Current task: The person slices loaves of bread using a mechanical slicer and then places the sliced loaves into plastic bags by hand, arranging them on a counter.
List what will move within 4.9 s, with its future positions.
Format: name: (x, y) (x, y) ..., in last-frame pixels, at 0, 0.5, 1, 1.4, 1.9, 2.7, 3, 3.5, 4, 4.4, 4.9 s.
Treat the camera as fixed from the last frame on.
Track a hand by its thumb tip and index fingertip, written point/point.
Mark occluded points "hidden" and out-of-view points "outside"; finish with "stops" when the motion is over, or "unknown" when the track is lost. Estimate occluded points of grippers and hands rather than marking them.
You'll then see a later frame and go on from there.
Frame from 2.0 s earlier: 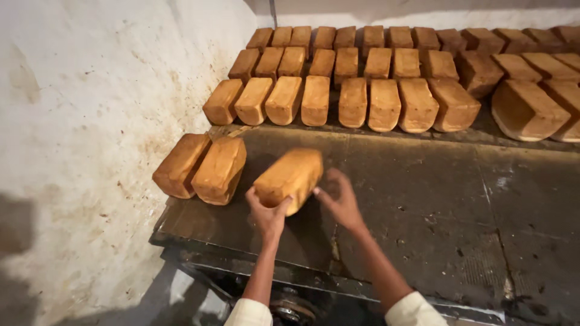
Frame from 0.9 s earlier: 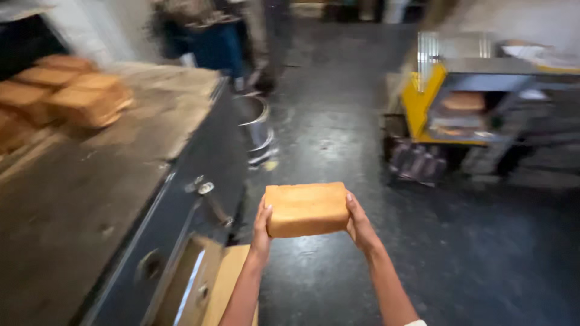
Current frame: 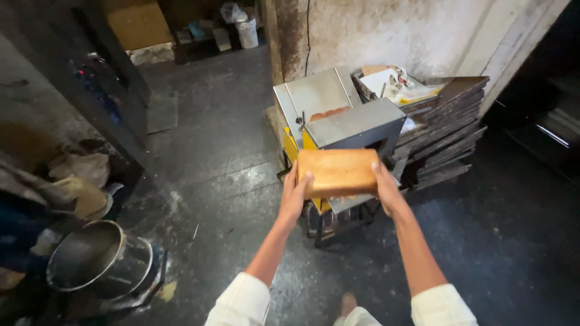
golden bread loaf: (338, 172) (353, 106) (348, 109) (371, 65) stops
golden bread loaf: (360, 168) (360, 168) (360, 168) (360, 168) (360, 168) (383, 135) (383, 134) (382, 132) (382, 126) (379, 131) (401, 151)
left hand: (308, 176)/(297, 161) (326, 120)/(321, 114) (328, 120)/(322, 115) (365, 132)/(365, 125) (370, 177)/(357, 168) (364, 160)/(347, 169) (365, 159)/(332, 161) (373, 155)/(343, 151) (375, 150)/(343, 141) (375, 152)/(343, 143) (398, 178)/(366, 160)
right hand: (375, 164)/(369, 156) (374, 107)/(374, 99) (361, 118)/(360, 108) (392, 111)/(391, 104) (390, 159)/(390, 156) (370, 155)/(376, 147) (370, 155)/(376, 146) (371, 153)/(380, 140) (374, 146)/(377, 136) (377, 150)/(379, 141) (398, 163)/(397, 155)

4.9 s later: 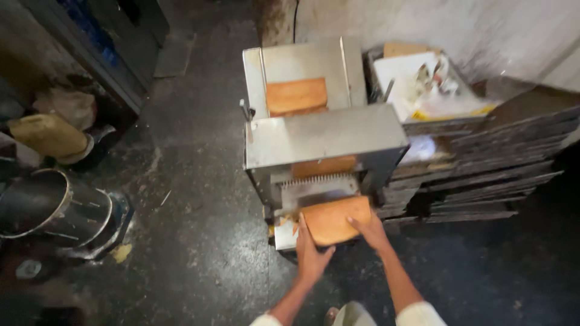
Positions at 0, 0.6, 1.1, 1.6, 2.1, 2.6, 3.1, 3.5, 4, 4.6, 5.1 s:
golden bread loaf: (336, 220) (319, 182) (330, 179) (336, 191) stops
clear plastic bag: hidden hidden hidden (426, 181) (428, 182) (426, 178) (453, 171) (476, 217) (409, 261) (372, 291) (336, 241)
left hand: (334, 247)/(298, 215) (338, 217)/(309, 168) (338, 221)/(320, 168) (413, 226)/(402, 196) (444, 233)/(445, 215) (423, 221)/(433, 187) (411, 230)/(413, 199) (456, 225)/(443, 226) (368, 254)/(363, 277) (339, 232)/(328, 235) (300, 177)/(301, 186)
right hand: (350, 220)/(355, 206) (352, 196)/(343, 193) (411, 188)/(408, 184) (418, 191)/(413, 182) (427, 189)/(427, 186) (428, 180)/(433, 182) (482, 151)/(479, 153) (469, 195)/(475, 180) (405, 247)/(412, 210) (417, 226)/(411, 237) (354, 170)/(352, 176)

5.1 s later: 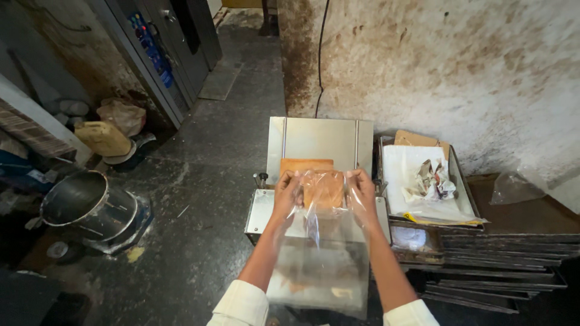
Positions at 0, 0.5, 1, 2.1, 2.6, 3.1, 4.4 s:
golden bread loaf: (324, 192) (324, 192) (327, 186) (322, 187) (442, 245) outside hidden
clear plastic bag: (322, 237) (329, 199) (323, 189) (323, 188) (423, 245) outside hidden
left hand: (299, 174)/(298, 182) (308, 194)/(304, 188) (307, 199)/(308, 198) (303, 177)/(304, 176) (379, 239)/(402, 219) outside unknown
right hand: (349, 175)/(346, 181) (345, 201)/(350, 193) (347, 199)/(339, 197) (334, 178)/(330, 180) (445, 246)/(406, 222) outside unknown

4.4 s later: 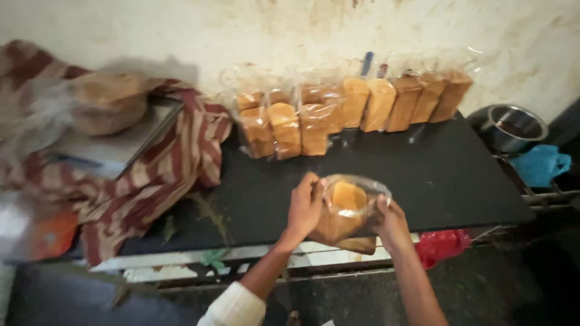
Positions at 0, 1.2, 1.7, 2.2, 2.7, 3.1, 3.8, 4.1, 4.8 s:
golden bread loaf: (344, 211) (356, 103) (356, 103) hidden hidden hidden hidden hidden hidden
clear plastic bag: (350, 208) (356, 99) (356, 99) hidden hidden hidden hidden hidden hidden
left hand: (323, 183)/(321, 190) (415, 108)/(411, 103) outside/(566, 145) outside outside outside outside outside unknown
right hand: (382, 199)/(373, 204) (411, 118)/(409, 117) outside/(557, 161) outside outside outside outside outside unknown

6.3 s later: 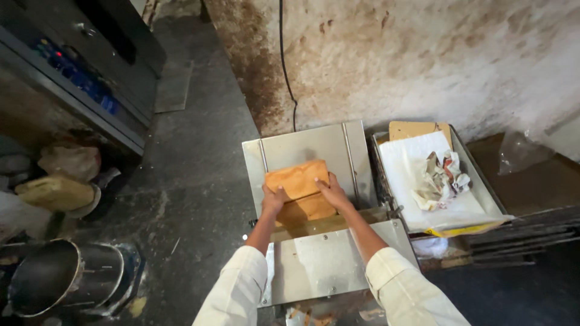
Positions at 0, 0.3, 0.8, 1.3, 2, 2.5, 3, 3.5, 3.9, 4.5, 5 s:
golden bread loaf: (309, 294) (309, 294) (309, 294) (309, 294) (309, 294) (315, 253) (314, 248) (316, 250) (316, 248) (317, 247) (320, 245)
golden bread loaf: (296, 179) (300, 186) (309, 211) (308, 253) (312, 212) stops
left hand: (282, 186)/(268, 181) (282, 190)/(268, 181) (295, 222)/(279, 194) (309, 243)/(292, 210) (305, 317)/(300, 312) (306, 251)/(286, 240) (313, 242)/(287, 236) (315, 240)/(281, 236) (317, 238)/(283, 235) stops
right hand: (317, 181)/(325, 173) (321, 187)/(327, 180) (355, 229)/(353, 219) outside (335, 288)/(336, 272) (323, 232)/(334, 218) (326, 229)/(335, 220) (324, 231)/(332, 220) (323, 232)/(341, 220) stops

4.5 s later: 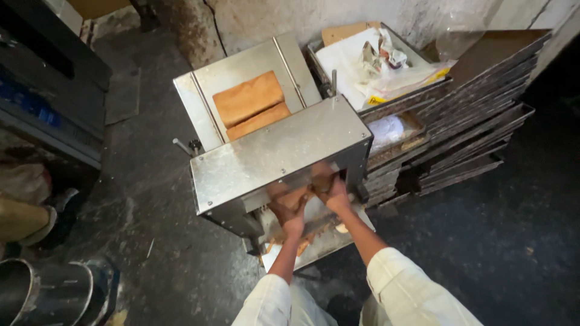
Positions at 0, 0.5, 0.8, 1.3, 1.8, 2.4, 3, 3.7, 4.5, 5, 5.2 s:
golden bread loaf: (299, 195) (303, 191) (304, 188) (308, 190) (305, 182) (312, 181) (313, 179) (314, 192) (298, 173) (296, 185) (294, 184)
left hand: (307, 195)/(269, 195) (310, 195)/(270, 194) (311, 195)/(275, 188) (312, 195)/(275, 191) (313, 188)/(278, 180) (318, 191)/(277, 182) (320, 191)/(279, 182) (320, 210)/(279, 190) (308, 209)/(281, 169) (301, 213)/(263, 170) (304, 214)/(254, 170)
right hand: (310, 188)/(326, 174) (314, 185)/(329, 170) (315, 184)/(332, 168) (315, 181)/(326, 173) (312, 180)/(325, 168) (315, 184)/(327, 168) (317, 186)/(338, 161) (324, 197)/(335, 180) (332, 183)/(327, 182) (326, 180)/(324, 189) (325, 177)/(320, 176)

